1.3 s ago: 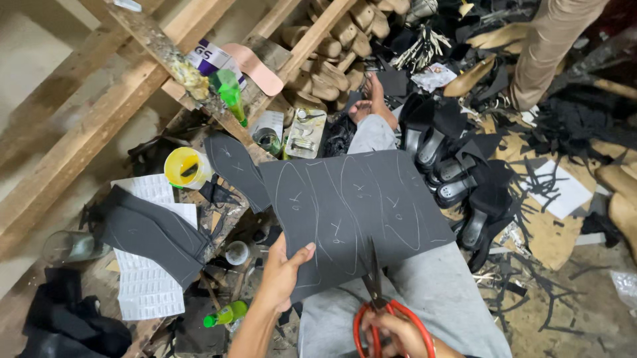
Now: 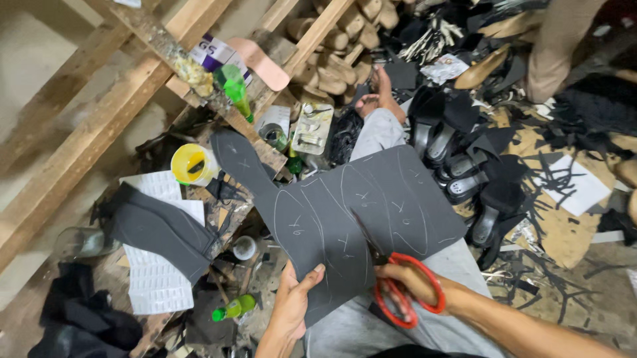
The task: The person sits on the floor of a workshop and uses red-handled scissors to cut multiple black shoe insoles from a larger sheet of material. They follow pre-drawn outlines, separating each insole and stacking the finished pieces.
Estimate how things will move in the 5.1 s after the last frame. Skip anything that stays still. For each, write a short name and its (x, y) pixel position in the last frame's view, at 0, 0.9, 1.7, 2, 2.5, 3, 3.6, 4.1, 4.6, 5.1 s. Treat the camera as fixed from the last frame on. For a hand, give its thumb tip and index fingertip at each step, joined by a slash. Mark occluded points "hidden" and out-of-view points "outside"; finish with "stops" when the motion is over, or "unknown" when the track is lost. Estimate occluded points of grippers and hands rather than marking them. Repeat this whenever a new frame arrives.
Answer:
red-handled scissors: (390, 271) (389, 245) (399, 255) (411, 289) (402, 288) (403, 282) (407, 297) (413, 278) stops
black sheet with insole outlines: (353, 224) (359, 236) (300, 249) (304, 185) (335, 184) (351, 198) (360, 209) (370, 224) (368, 235) (367, 253)
left hand: (322, 269)/(316, 248) (333, 293)/(330, 265) (295, 276)/(283, 250) (315, 224)/(307, 201) (342, 223)/(339, 202) (354, 236)/(349, 213) (364, 245)/(359, 225) (364, 240)/(359, 227) (351, 232)/(351, 221) (364, 245)/(363, 237)
right hand: (379, 268)/(391, 292) (375, 246)/(394, 269) (383, 258)/(391, 269) (391, 287)/(397, 276) (388, 287)/(400, 293) (386, 281)/(402, 290) (394, 285)/(398, 293) (404, 282)/(402, 278) (403, 279)/(411, 293) (400, 278)/(414, 300)

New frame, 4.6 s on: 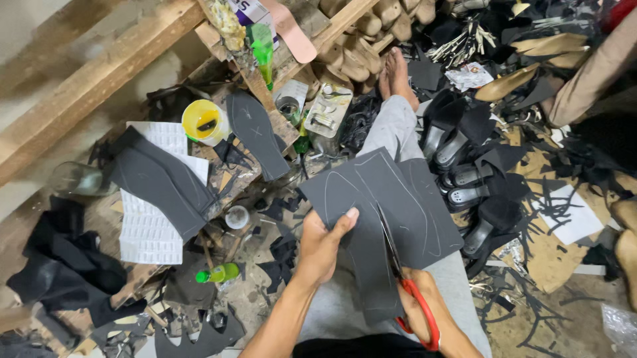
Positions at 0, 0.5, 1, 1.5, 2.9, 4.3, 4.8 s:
red-handled scissors: (404, 281) (405, 277) (413, 256) (438, 244) (471, 260) (392, 292) (390, 277)
black sheet with insole outlines: (370, 224) (365, 241) (372, 252) (382, 237) (161, 181) stops
black sheet with insole outlines: hidden hidden hidden hidden (431, 196) (375, 202) (379, 203)
left hand: (356, 217)/(357, 207) (365, 233)/(365, 225) (382, 241)/(383, 229) (383, 200)/(372, 206) (444, 216)/(441, 204) (331, 236)/(332, 218) (331, 236)/(331, 219)
right hand: (395, 272)/(400, 288) (393, 271)/(403, 295) (400, 256)/(400, 271) (420, 236)/(432, 240) (466, 208)/(474, 214) (378, 301)/(383, 313) (380, 274)/(387, 298)

